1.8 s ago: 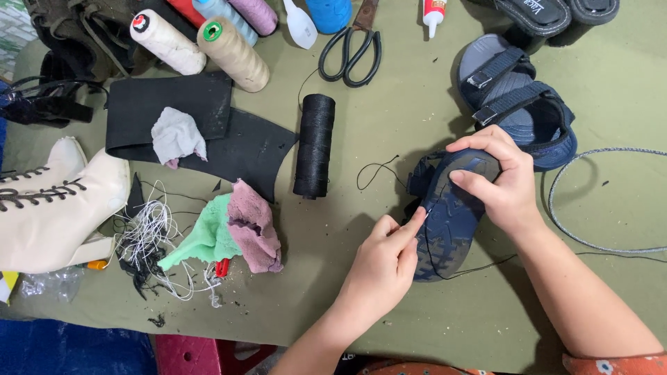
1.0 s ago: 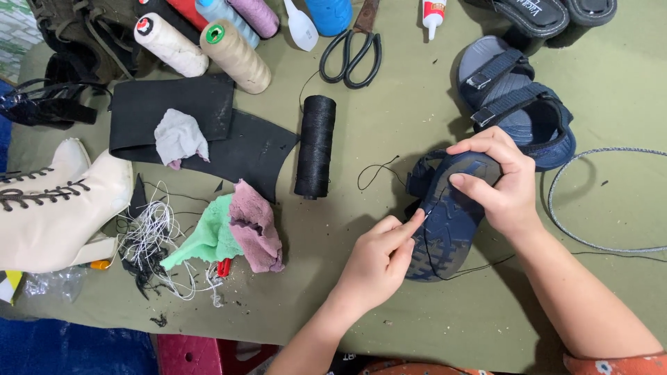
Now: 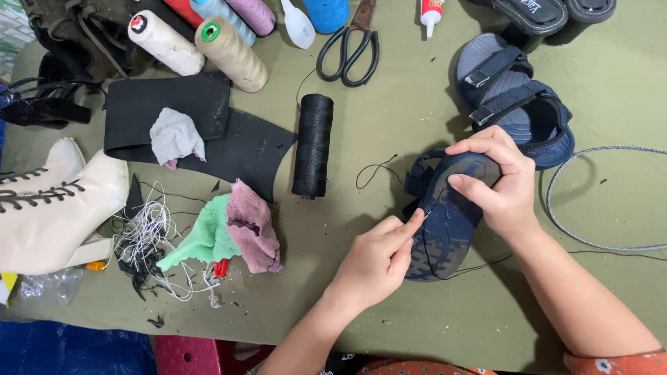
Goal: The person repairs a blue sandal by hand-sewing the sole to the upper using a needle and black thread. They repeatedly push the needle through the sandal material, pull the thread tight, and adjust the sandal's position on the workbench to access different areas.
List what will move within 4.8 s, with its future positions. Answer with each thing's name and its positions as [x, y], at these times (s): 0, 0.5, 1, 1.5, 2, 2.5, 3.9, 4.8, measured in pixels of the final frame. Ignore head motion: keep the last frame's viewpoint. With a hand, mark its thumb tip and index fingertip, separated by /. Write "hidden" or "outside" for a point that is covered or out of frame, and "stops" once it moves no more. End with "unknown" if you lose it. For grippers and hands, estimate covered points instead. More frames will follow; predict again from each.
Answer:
left hand: [404, 242]/[422, 211] [406, 244]/[426, 207] [413, 254]/[426, 214] [410, 248]/[424, 215] [414, 249]/[425, 214] [412, 251]/[425, 214] [405, 242]/[424, 207] [405, 246]/[420, 207]

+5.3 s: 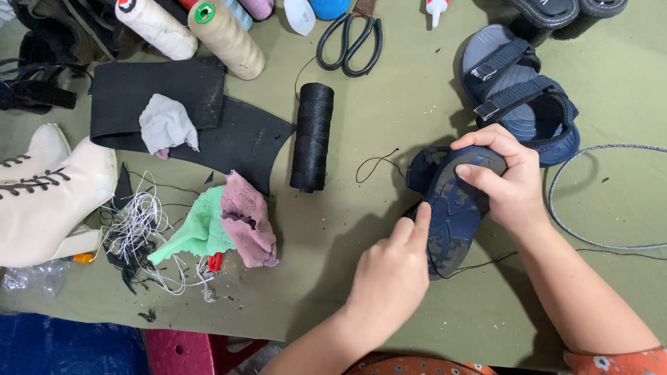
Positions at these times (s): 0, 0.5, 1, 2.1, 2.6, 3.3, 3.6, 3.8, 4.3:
blue strapped sandal: [453, 210] [453, 212] [444, 217] [430, 214] stops
wooden-handled sewing awl: hidden hidden [397, 209] [388, 225] [396, 228] [393, 230] [392, 230] [396, 232] hidden
left hand: [413, 249]/[423, 206] [410, 236]/[427, 202] [414, 216]/[417, 199] [423, 255]/[401, 220] [430, 258]/[405, 221] [433, 252]/[419, 214] [422, 250]/[410, 217] [426, 252]/[413, 220] [431, 253]/[418, 222]
right hand: [461, 168]/[457, 148] [460, 166]/[460, 144] [451, 175]/[447, 152] [439, 224]/[474, 138] [438, 229]/[478, 140] [438, 219]/[469, 140] [436, 221]/[467, 139] [436, 224]/[472, 140] [438, 223]/[474, 141]

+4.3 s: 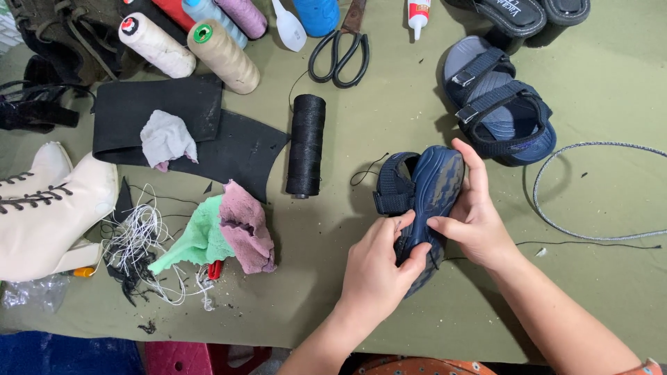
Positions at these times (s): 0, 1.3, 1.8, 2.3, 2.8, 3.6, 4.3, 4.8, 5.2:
blue strapped sandal: [423, 208] [432, 199] [433, 200] [428, 194] [421, 195] [444, 198] [433, 203] [408, 205] [416, 207]
wooden-handled sewing awl: hidden [374, 235] [372, 231] [373, 232] [368, 233] [348, 248] hidden hidden [284, 242]
left hand: [423, 248]/[410, 219] [411, 232]/[404, 202] [405, 229]/[400, 200] [405, 226]/[395, 194] [401, 223]/[385, 191] [380, 227]/[389, 209] [418, 208]/[427, 209] [358, 211]/[370, 198] [292, 224]/[262, 169]
right hand: [428, 219]/[458, 141] [437, 207]/[483, 132] [439, 212]/[480, 144] [419, 233]/[469, 183] [425, 217]/[436, 213] [476, 191]/[416, 176] [459, 191]/[416, 184] [442, 205]/[418, 189] [435, 218]/[434, 197]

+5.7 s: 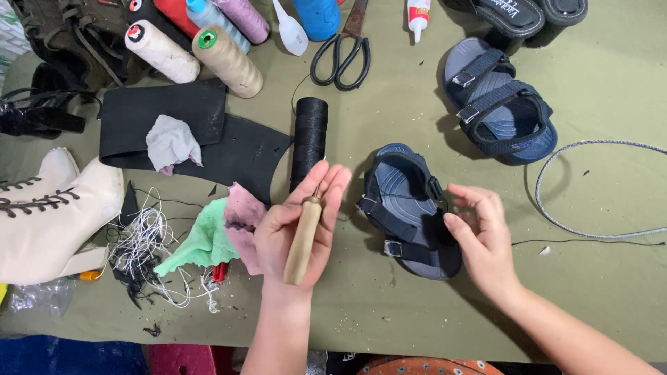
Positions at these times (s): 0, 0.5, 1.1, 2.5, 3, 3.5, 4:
blue strapped sandal: [411, 211] [416, 211] [407, 212] [412, 195] stops
wooden-handled sewing awl: [304, 235] [297, 256] [273, 247] [374, 193] [382, 191] [426, 192] [420, 197]
left hand: [300, 207]/[322, 168] [296, 226]/[280, 198] [287, 248]/[291, 238] [328, 191]/[355, 218] [338, 174]/[360, 206] [368, 196]/[383, 236] [378, 209]/[386, 243]
right hand: [450, 215]/[452, 184] [451, 168]/[429, 141] [418, 242]/[428, 197] [447, 224]/[442, 168] stops

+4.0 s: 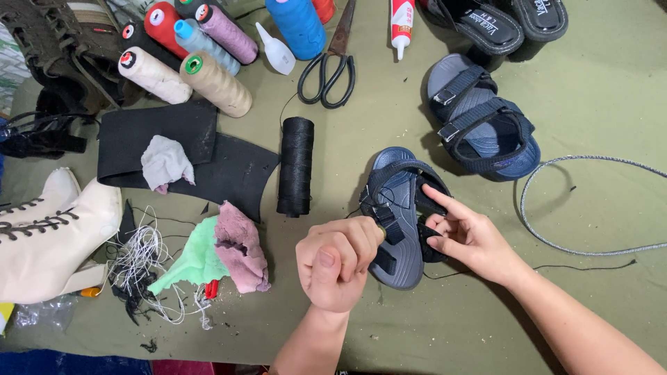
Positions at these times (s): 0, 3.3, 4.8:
left hand: [334, 249]/[350, 277] [352, 309]/[376, 322] [387, 230]/[399, 242]

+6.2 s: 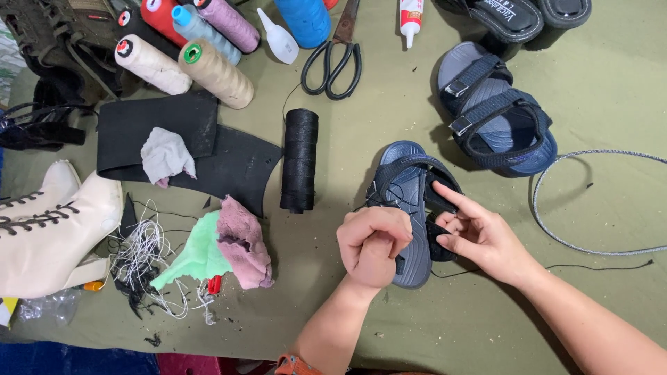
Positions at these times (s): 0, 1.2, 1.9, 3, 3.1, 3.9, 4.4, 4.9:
left hand: [397, 227]/[410, 243] [411, 220]/[424, 237] [418, 219]/[432, 236] [449, 201]/[462, 213] [451, 203]/[461, 212] [460, 209]/[445, 224] [449, 202]/[455, 202] [397, 234]/[421, 230]
right hand: [443, 239]/[439, 187] [444, 239]/[440, 186] [445, 241]/[440, 186] [390, 223]/[376, 204] [400, 210]/[387, 209] [416, 205]/[402, 203] [409, 205]/[392, 200] [438, 170]/[410, 159]

